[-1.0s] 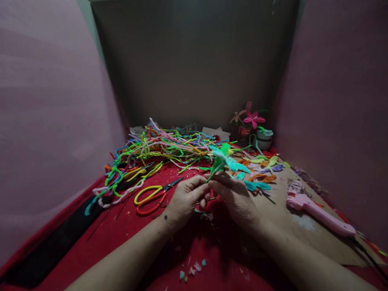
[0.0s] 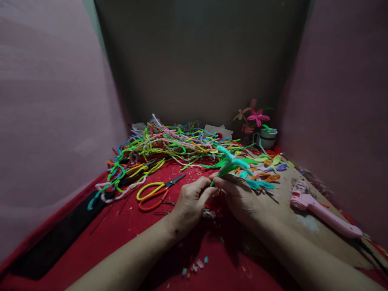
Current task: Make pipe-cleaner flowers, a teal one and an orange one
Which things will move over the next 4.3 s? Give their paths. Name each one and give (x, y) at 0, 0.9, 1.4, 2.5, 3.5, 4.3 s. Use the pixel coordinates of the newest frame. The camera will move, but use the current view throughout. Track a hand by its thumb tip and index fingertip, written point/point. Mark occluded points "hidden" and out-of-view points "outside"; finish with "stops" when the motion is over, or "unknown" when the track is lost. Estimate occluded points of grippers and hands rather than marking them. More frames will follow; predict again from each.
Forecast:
left hand: (216, 189)/(216, 195) (214, 186)/(215, 193) (211, 185)/(208, 198) (215, 187)/(214, 200) (215, 186)/(213, 196) (215, 184)/(209, 195)
right hand: (216, 180)/(216, 185) (216, 184)/(212, 177) (213, 183)/(211, 184) (215, 183)/(214, 187) (216, 182)/(209, 176) (214, 183)/(215, 191)

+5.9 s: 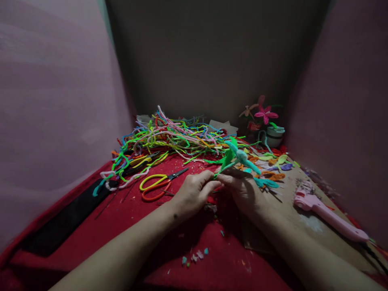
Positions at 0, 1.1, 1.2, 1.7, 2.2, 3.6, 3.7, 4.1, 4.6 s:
left hand: (218, 183)/(216, 190) (214, 179)/(214, 190) (216, 177)/(214, 187) (218, 178)/(214, 190) (217, 181)/(213, 192) (220, 180)/(219, 191) (221, 182)/(216, 193) (215, 182)/(213, 187) (218, 175)/(213, 181)

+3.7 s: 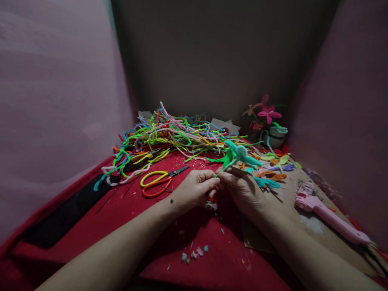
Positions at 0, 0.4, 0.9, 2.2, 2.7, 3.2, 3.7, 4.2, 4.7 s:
teal pipe-cleaner flower with green leaf and stem: (231, 158) (231, 160) (232, 156) (231, 159) (232, 153) (232, 157) (229, 158) (232, 155) (236, 151)
left hand: (223, 181)/(218, 191) (216, 180)/(214, 185) (220, 173)/(214, 179) (218, 178)/(220, 185) (220, 176)/(216, 186) (220, 177)/(222, 189) (219, 176)/(215, 189) (220, 178)/(219, 188) (213, 169)/(211, 166)
right hand: (222, 174)/(225, 182) (217, 172)/(223, 184) (220, 174)/(218, 177) (220, 175)/(219, 176) (221, 176)/(221, 178) (221, 176)/(218, 176) (220, 175)/(217, 181) (221, 176)/(215, 170) (227, 170)/(223, 167)

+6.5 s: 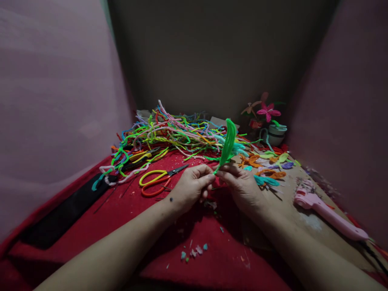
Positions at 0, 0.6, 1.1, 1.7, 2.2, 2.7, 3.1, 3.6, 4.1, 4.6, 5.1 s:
teal pipe-cleaner flower with green leaf and stem: (227, 150) (230, 154) (231, 155) (233, 152) (232, 151) (232, 158) (231, 153) (231, 150) (229, 151) (233, 153) (231, 150)
right hand: (218, 174)/(217, 173) (220, 175)/(223, 180) (219, 171)/(222, 181) (219, 172)/(217, 178) (218, 173)/(210, 169) (220, 171)/(221, 181) (217, 175)/(216, 179) (218, 173)/(215, 172) (219, 175)/(218, 177) (220, 171)/(218, 177) (224, 170)/(220, 171)

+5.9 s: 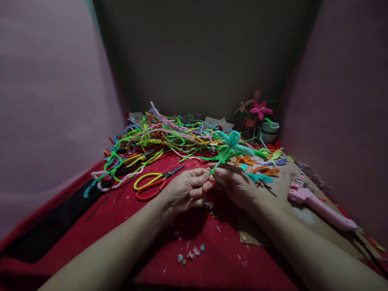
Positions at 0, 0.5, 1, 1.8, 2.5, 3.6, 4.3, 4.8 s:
left hand: (212, 175)/(212, 179) (215, 179)/(211, 182) (211, 173)/(207, 180) (211, 175)/(210, 182) (209, 175)/(210, 182) (213, 173)/(214, 183) (212, 178)/(211, 183) (213, 178)/(212, 188)
right hand: (217, 170)/(211, 167) (216, 172)/(220, 182) (213, 172)/(212, 176) (213, 174)/(207, 170) (213, 171)/(210, 177) (214, 171)/(216, 180) (211, 173)/(217, 184) (213, 175)/(210, 179)

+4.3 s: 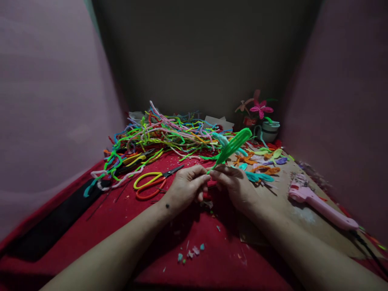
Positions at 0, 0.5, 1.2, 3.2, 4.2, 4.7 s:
right hand: (211, 173)/(217, 183) (212, 174)/(209, 178) (214, 170)/(213, 175) unknown

